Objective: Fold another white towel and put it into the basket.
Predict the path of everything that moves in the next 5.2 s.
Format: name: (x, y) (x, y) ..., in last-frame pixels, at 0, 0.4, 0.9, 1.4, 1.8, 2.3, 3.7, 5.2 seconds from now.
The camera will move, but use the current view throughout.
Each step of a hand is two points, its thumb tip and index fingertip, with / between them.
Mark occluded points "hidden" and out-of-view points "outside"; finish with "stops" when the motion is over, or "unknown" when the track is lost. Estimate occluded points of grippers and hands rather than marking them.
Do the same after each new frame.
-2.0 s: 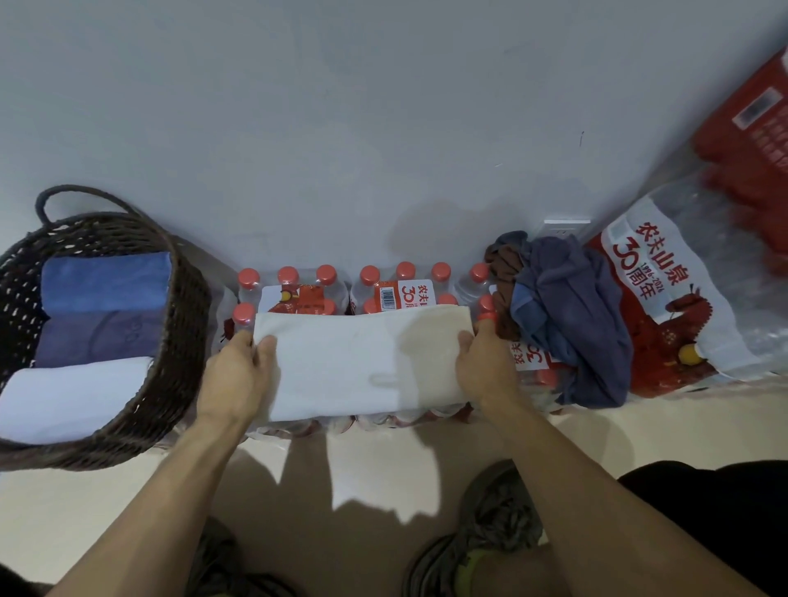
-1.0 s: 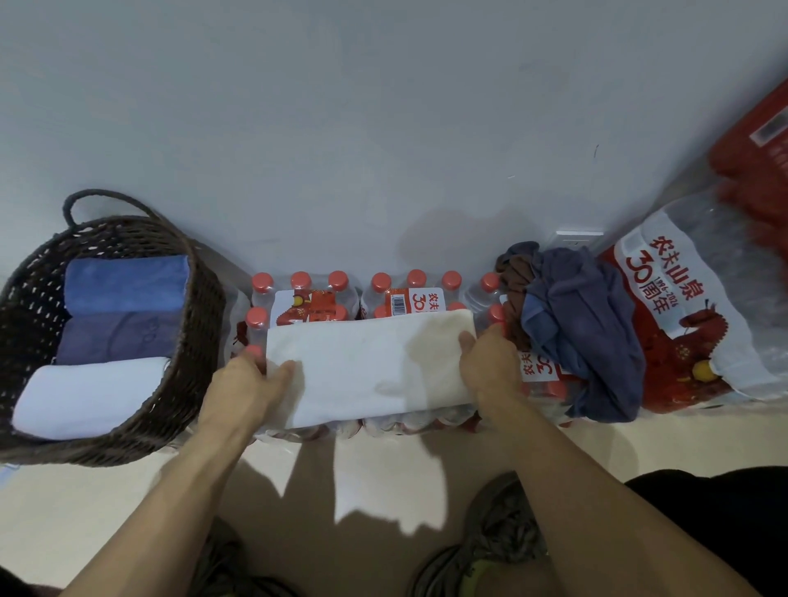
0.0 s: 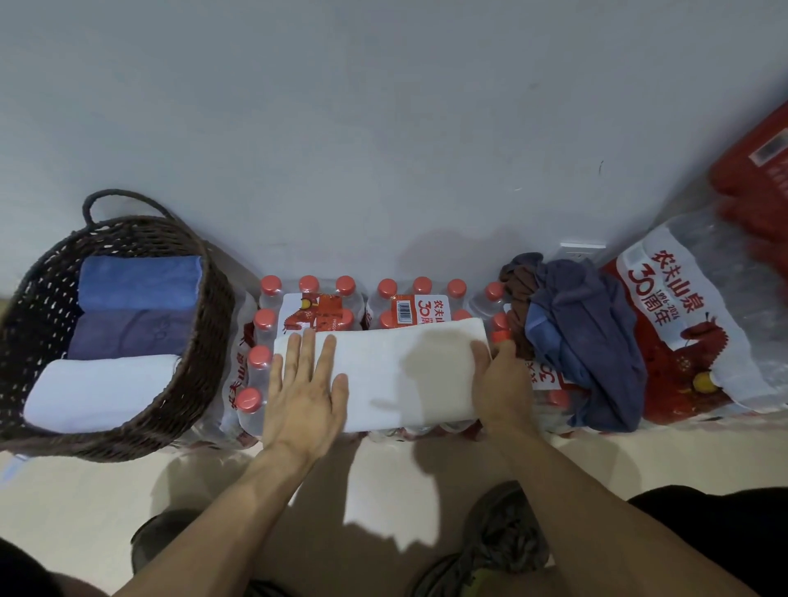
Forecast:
white towel: (382, 375) (380, 377) (384, 378) (397, 377) (417, 372) (377, 379) (362, 390) (434, 361)
left hand: (339, 372)/(325, 331) (338, 372)/(324, 331) (340, 373)/(326, 331) (344, 370)/(330, 329) (370, 370)/(355, 329) (320, 379)/(312, 380) (367, 357)/(343, 351) (428, 400)/(424, 366)
right hand: (480, 338)/(487, 353) (475, 336)/(484, 367) (456, 354)/(469, 348) (472, 341)/(478, 362) (505, 329)/(519, 337) (380, 324)/(393, 336) (364, 349)/(329, 293) (438, 407)/(434, 357)

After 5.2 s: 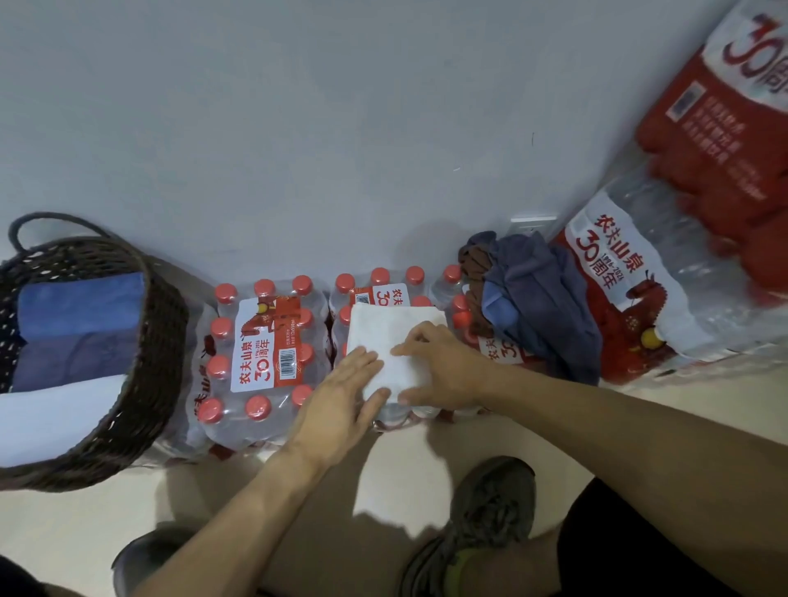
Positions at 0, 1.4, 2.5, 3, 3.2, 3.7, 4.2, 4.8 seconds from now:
white towel: (392, 350) (395, 358) (390, 366) (281, 403) (189, 415) outside outside outside
left hand: (387, 389)/(383, 356) (366, 342)/(346, 339) (400, 359)/(382, 337) (276, 378)/(281, 342) (197, 394)/(198, 354) outside outside/(7, 384) outside
right hand: (398, 394)/(392, 345) (413, 338)/(425, 330) (408, 407)/(382, 312) (279, 413)/(288, 378) (197, 420)/(226, 395) (22, 368)/(57, 357) (57, 392)/(94, 364) (78, 445)/(41, 386)

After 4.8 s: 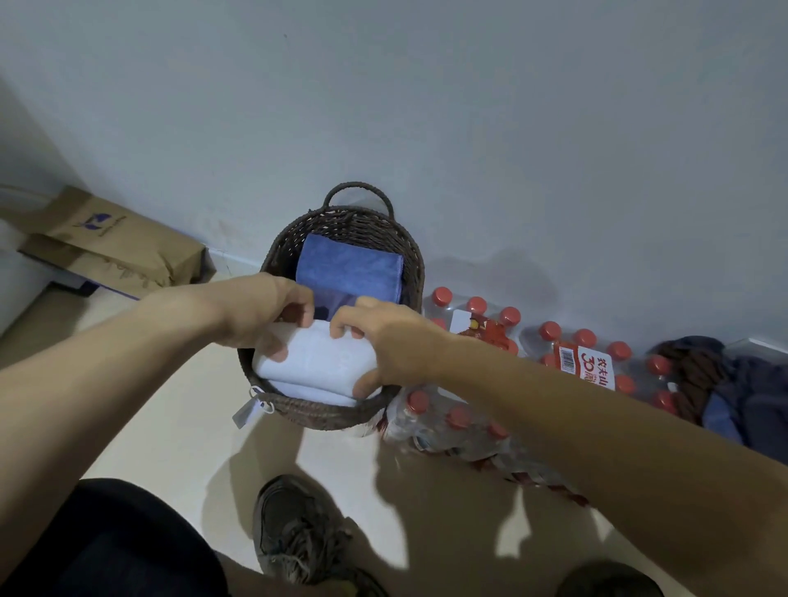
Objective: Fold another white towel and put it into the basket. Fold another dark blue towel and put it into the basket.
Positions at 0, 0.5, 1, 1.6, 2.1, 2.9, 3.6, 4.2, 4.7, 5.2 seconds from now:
white towel: (316, 357) (313, 361) (322, 355) (363, 361) stops
dark blue towel: (758, 400) (758, 400) (758, 400) (758, 400) (758, 400) (756, 439) (787, 353) (633, 364) (610, 368) (583, 357)
left hand: (280, 354)/(304, 327) (275, 350)/(305, 332) (292, 346)/(310, 321) (304, 281)/(292, 265) (591, 377)/(579, 381) (783, 455)/(786, 395) outside (746, 331)/(722, 326) (686, 305)/(696, 294) (653, 311)/(616, 293)
right hand: (355, 397)/(335, 332) (345, 369)/(333, 337) (357, 371)/(352, 324) (402, 374)/(417, 332) (689, 431)/(689, 410) outside outside (699, 361)/(690, 285) (684, 330)/(682, 322) (679, 306)/(706, 294)

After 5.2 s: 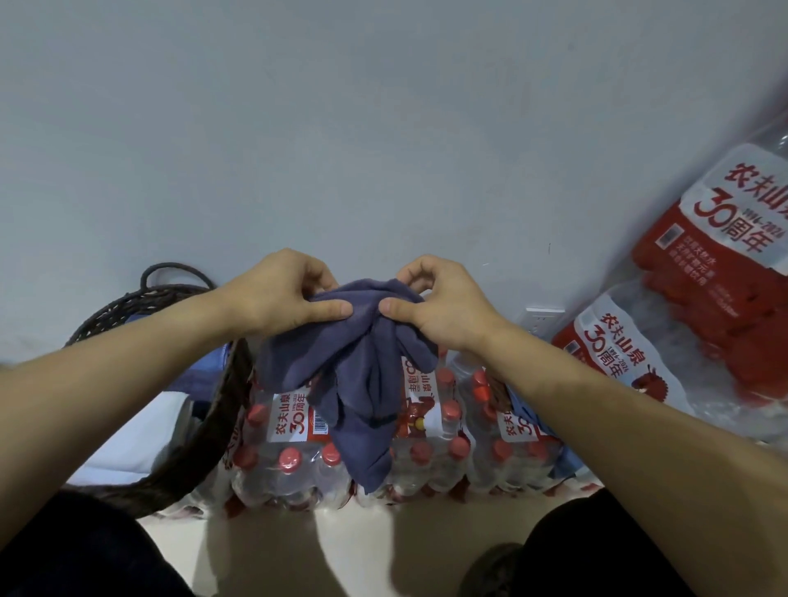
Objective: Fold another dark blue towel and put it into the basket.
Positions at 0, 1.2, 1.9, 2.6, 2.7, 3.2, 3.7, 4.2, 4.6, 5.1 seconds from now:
dark blue towel: (357, 363) (359, 343) (322, 350) (360, 351) (368, 354) (365, 337) (362, 352) (363, 365) (360, 328) (378, 342)
left hand: (354, 310)/(336, 303) (338, 319)/(318, 335) (340, 230)/(323, 247) (352, 290)/(339, 259) (381, 313)/(375, 267) (340, 256)/(326, 269) (315, 335)/(296, 320) (394, 313)/(380, 322) (355, 247)/(353, 264) (393, 279)/(391, 280)
right hand: (380, 300)/(394, 286) (452, 235)/(443, 258) (342, 342)/(339, 327) (377, 275)/(380, 290) (372, 269)/(376, 286) (403, 369)/(413, 368) (436, 274)/(459, 301) (366, 266)/(397, 307) (407, 318)/(391, 300) (397, 287)/(385, 275)

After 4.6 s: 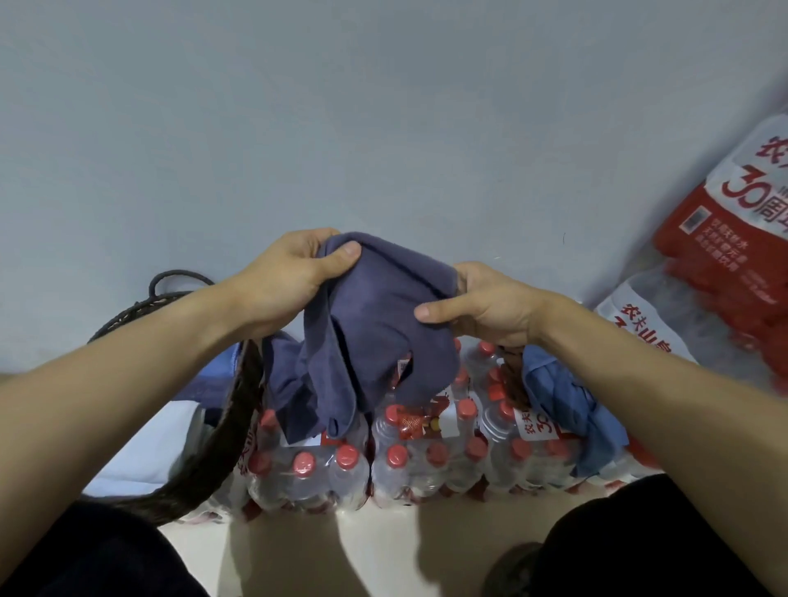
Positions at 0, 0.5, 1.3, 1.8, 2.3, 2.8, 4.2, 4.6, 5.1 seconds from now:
dark blue towel: (367, 332) (386, 346) (331, 397) (325, 407) (380, 461) (383, 463) (381, 414) (381, 421) (383, 423)
left hand: (359, 247)/(358, 265) (400, 279)/(398, 279) (311, 413)/(294, 365) (326, 441)/(307, 401) (357, 451)/(336, 435) (352, 428)/(329, 422) (304, 331)/(297, 337) (320, 342)/(294, 325) (307, 484)/(282, 478)
right hand: (416, 319)/(399, 301) (404, 287)/(392, 274) (355, 418)/(364, 392) (338, 422)/(349, 409) (398, 468)/(430, 457) (433, 432)/(430, 421) (462, 357)/(458, 327) (451, 360)/(451, 335) (460, 346)/(455, 339)

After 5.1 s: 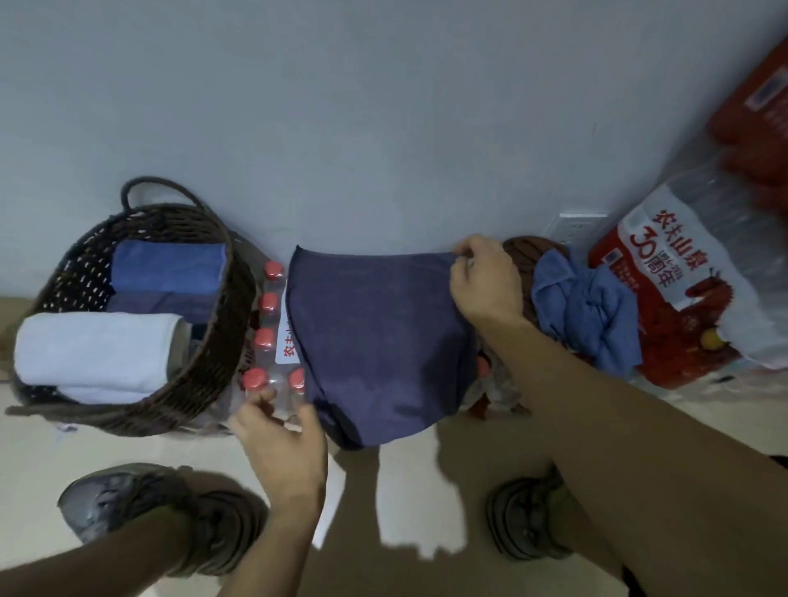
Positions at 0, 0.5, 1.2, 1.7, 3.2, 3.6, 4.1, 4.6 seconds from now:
left hand: (300, 398)/(274, 392) (321, 404)/(325, 417) (278, 359)/(273, 374) (330, 355)/(300, 304) (330, 326)/(329, 348) (368, 360)/(365, 340) (356, 333)/(336, 335) (363, 333)/(357, 299)
right hand: (463, 260)/(459, 253) (437, 403)/(460, 400) (459, 358)/(483, 364) (427, 339)/(436, 319) (358, 387)/(373, 377) (359, 346)/(365, 349) (359, 336)/(381, 329) (379, 325)/(380, 313)

